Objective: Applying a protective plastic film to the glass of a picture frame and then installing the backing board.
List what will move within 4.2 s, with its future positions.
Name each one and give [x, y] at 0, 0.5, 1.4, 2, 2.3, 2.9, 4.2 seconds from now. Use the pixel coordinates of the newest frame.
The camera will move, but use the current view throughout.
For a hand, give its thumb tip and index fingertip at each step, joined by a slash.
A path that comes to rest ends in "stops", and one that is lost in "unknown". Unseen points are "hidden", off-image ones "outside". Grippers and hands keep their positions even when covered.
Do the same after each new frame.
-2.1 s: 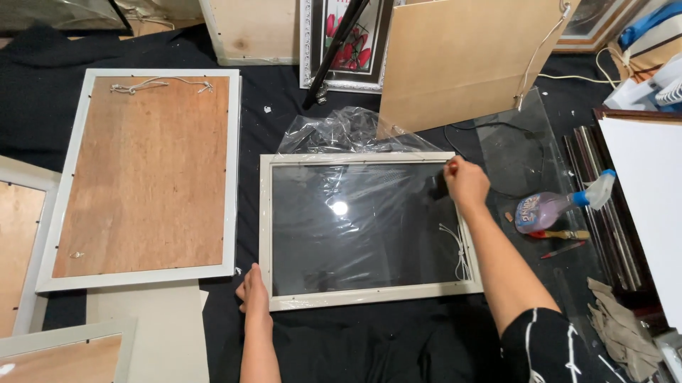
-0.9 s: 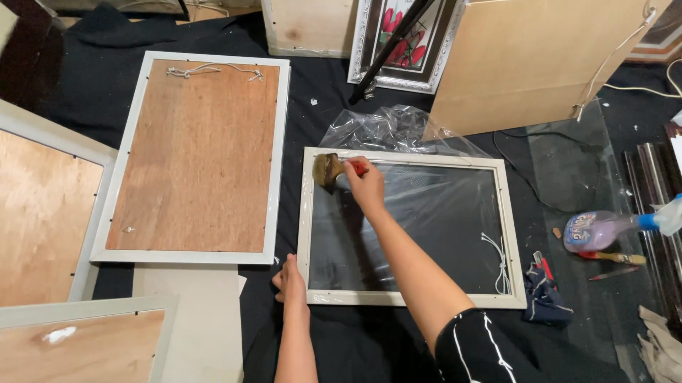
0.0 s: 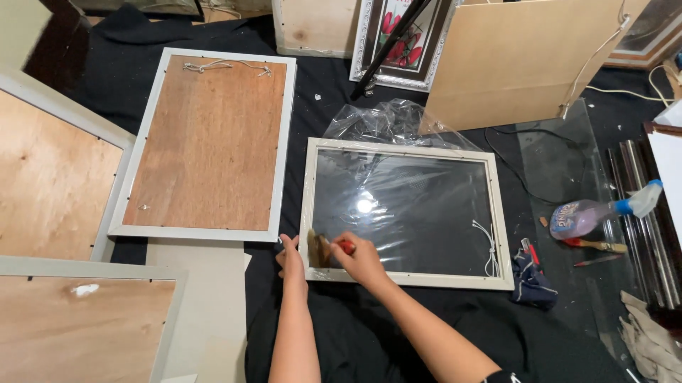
wide paintbrush with red-tipped handle: [328, 249] [336, 247] [524, 256] [499, 168] [492, 168] [501, 226] [438, 169]
right hand: [330, 247]/[332, 242] [339, 240]/[341, 234] [518, 248]/[519, 243] [497, 163]/[502, 166] [489, 164]/[497, 170] [502, 223]/[507, 224] [429, 176]/[427, 169]

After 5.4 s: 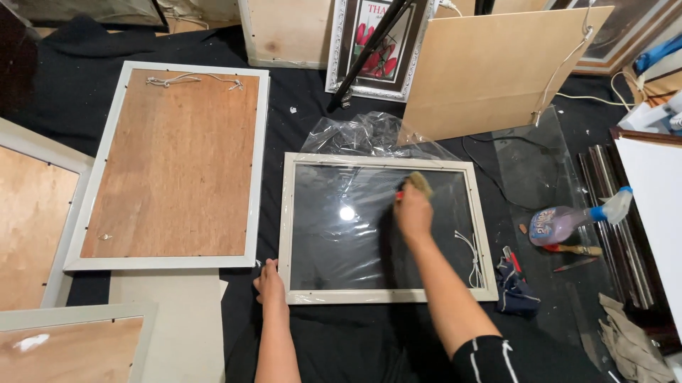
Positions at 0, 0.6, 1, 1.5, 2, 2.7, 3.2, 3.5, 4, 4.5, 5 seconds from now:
wide paintbrush with red-tipped handle: [412, 187] [385, 211] [469, 228] [323, 250] [491, 263] [384, 266] [528, 236] [503, 217] [513, 221] [509, 226] [509, 226]
clear plastic film: [376, 197] [376, 197] [376, 197] [376, 197] [376, 197] [376, 197] [376, 197] [376, 197] [378, 197] [398, 205] [389, 228]
left hand: [265, 261]/[279, 263] [264, 261]/[277, 262] [266, 260]/[276, 261] [258, 268]/[259, 273] [267, 264]/[267, 269] [256, 271]/[262, 273] [264, 270]/[262, 272] [283, 264]/[277, 259] [386, 154]/[377, 141] [404, 145]/[413, 134] [403, 238]/[411, 222]
right hand: [397, 200]/[403, 194] [397, 208]/[398, 205] [469, 226]/[473, 223] [327, 247]/[329, 242] [488, 262]/[496, 261] [393, 257]/[393, 253] [518, 247]/[517, 240] [497, 238]/[499, 230] [500, 225]/[514, 217] [482, 222]/[484, 218] [407, 287]/[394, 281]

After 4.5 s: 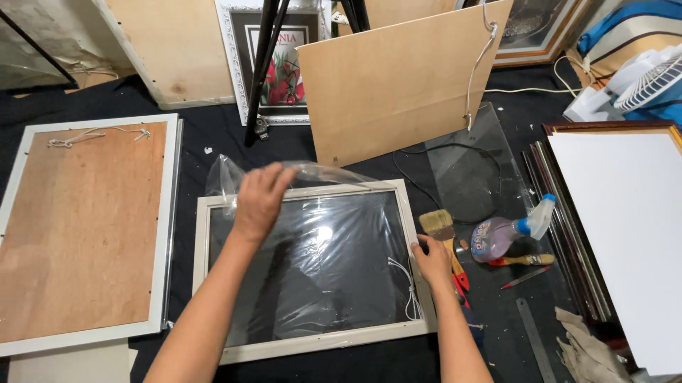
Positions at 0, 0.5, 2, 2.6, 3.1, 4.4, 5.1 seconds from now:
clear plastic film: [309, 239] [308, 263] [310, 257] [311, 253] [314, 252] [309, 259] [308, 261]
left hand: [287, 180]/[292, 168] [285, 286]/[286, 271] [272, 355]/[259, 310] [272, 345]/[269, 314] [271, 338]/[271, 318] [289, 358]/[295, 314] [330, 344]/[327, 315]
right hand: [412, 242]/[418, 236] [321, 331]/[315, 322] [418, 260]/[404, 273] [409, 288]/[416, 291] [412, 293]/[432, 285] [340, 346]/[331, 306] [349, 245]/[355, 238]

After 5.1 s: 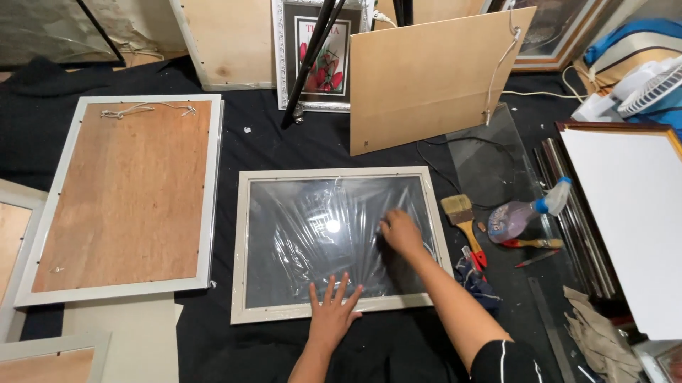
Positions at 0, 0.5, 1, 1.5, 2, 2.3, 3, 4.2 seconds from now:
left hand: [362, 314]/[362, 285] [365, 313]/[362, 283] [367, 314]/[363, 286] [365, 310]/[363, 285] [364, 311]/[365, 281] [362, 305]/[359, 284] [364, 312]/[363, 283] [270, 305]/[277, 281]
right hand: [381, 223]/[385, 218] [380, 184]/[397, 167] [350, 184]/[364, 169] [326, 191]/[340, 171] [273, 198]/[281, 172] [265, 195]/[276, 174] [383, 246]/[399, 227] [420, 276]/[439, 268]

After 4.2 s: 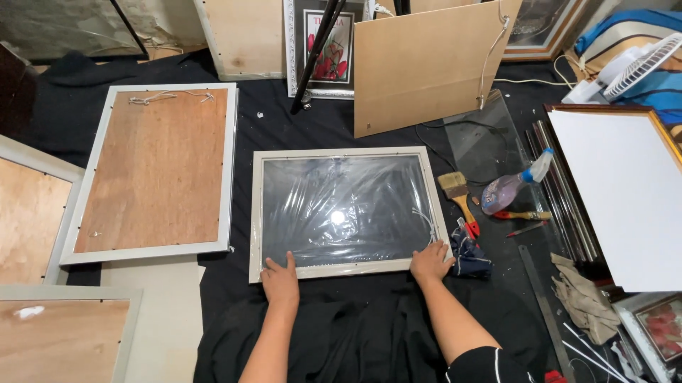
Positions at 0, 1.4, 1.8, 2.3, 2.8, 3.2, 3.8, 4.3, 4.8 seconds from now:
light plywood backing board with hanging cord: [430, 68] [426, 62] [430, 66] [410, 88] [399, 169] [352, 173] [352, 137] [346, 146] [347, 159]
left hand: [281, 274]/[287, 252] [348, 283]/[348, 242] [346, 284]/[348, 245] [344, 261]/[337, 242] [295, 250]/[303, 237] [265, 235]/[267, 222] [264, 178]/[258, 163] [267, 181]/[261, 166] [269, 191]/[263, 179]
right hand: [417, 248]/[435, 242] [379, 44]/[377, 9] [379, 45]/[381, 44] [359, 58]/[348, 51] [276, 154]/[241, 142] [477, 121]/[515, 95] [436, 175]/[443, 164] [429, 173]/[433, 168] [429, 185]/[434, 178]

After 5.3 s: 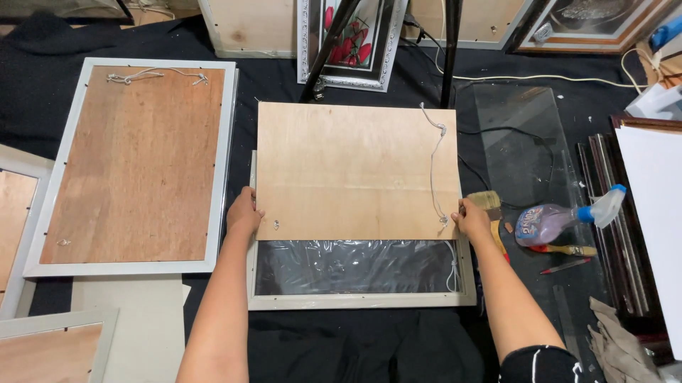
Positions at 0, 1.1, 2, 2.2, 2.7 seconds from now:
light plywood backing board with hanging cord: [358, 173] [357, 190] [357, 204] stops
left hand: [263, 212]/[256, 198] [261, 233]/[254, 222] [261, 248]/[254, 238] [262, 250]/[254, 239] [261, 256]/[253, 245]
right hand: [453, 213]/[458, 206] [452, 231]/[458, 222] [453, 243]/[458, 236] [453, 247]/[458, 240] [453, 240]/[458, 231]

